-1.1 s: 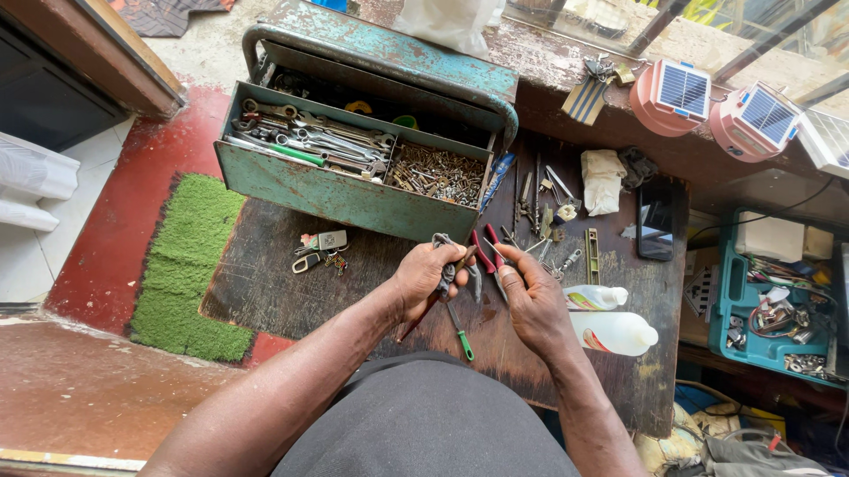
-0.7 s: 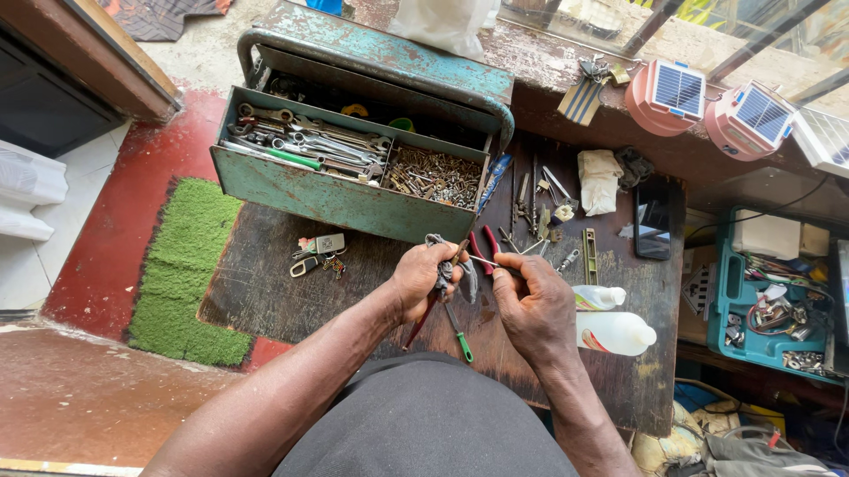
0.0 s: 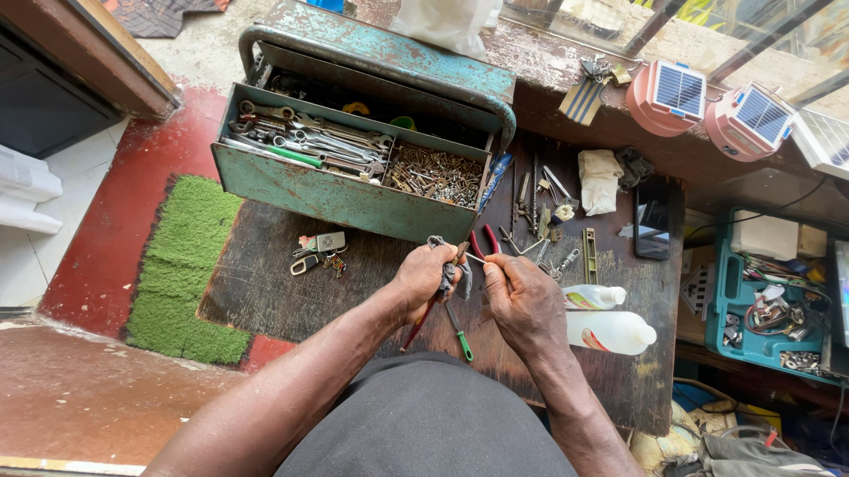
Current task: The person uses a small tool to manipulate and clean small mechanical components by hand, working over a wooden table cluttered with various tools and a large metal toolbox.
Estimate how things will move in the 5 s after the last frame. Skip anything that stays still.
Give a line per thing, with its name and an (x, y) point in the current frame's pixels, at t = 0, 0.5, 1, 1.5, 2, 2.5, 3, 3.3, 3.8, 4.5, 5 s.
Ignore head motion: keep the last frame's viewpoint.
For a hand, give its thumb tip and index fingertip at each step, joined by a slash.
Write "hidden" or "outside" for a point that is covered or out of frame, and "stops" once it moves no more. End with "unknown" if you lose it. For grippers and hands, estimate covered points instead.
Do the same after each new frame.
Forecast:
thin metal pick tool: (478, 260) (471, 261) (470, 258) (471, 256) (466, 257) hidden hidden hidden (476, 252) (491, 249) (483, 256)
grey rag: (448, 269) (448, 271) (442, 249) (443, 245) (449, 245) (461, 265) (464, 260) (462, 258) (445, 254) (446, 273) (447, 278)
slender dark red rod with brass tip: (432, 299) (425, 306) (440, 283) hidden hidden hidden hidden hidden (432, 290) (433, 304) (427, 311)
left hand: (451, 249)/(459, 261) (451, 251)/(458, 267) (451, 244)/(453, 260) (456, 243)/(453, 252) (461, 244)/(450, 251) (456, 264)/(462, 250) (460, 258)/(462, 246) (458, 261)/(463, 244) (457, 253)/(468, 247) (451, 258)/(470, 253) (456, 275)/(465, 271)
right hand: (490, 267)/(488, 260) (479, 273)/(483, 258) (478, 267)/(478, 264) (479, 270)/(483, 264) (477, 274)/(481, 270) (479, 271)/(485, 276) (473, 264)/(476, 259) (476, 260)/(472, 269) (481, 258)/(479, 254) (490, 259)/(489, 256) (481, 272)/(473, 261)

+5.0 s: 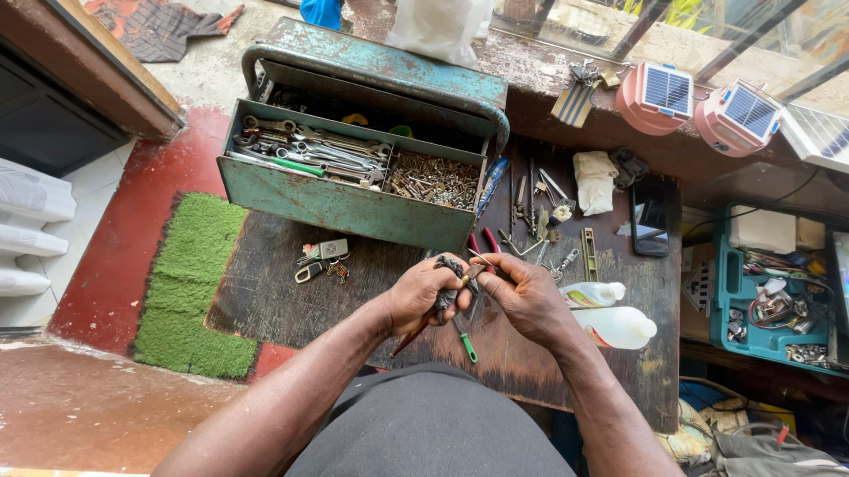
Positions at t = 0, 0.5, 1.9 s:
left hand: (457, 280)/(467, 276) (458, 283)/(467, 276) (454, 261)/(462, 272)
right hand: (482, 276)/(474, 265) (483, 275)/(480, 268) (500, 268)/(500, 266)

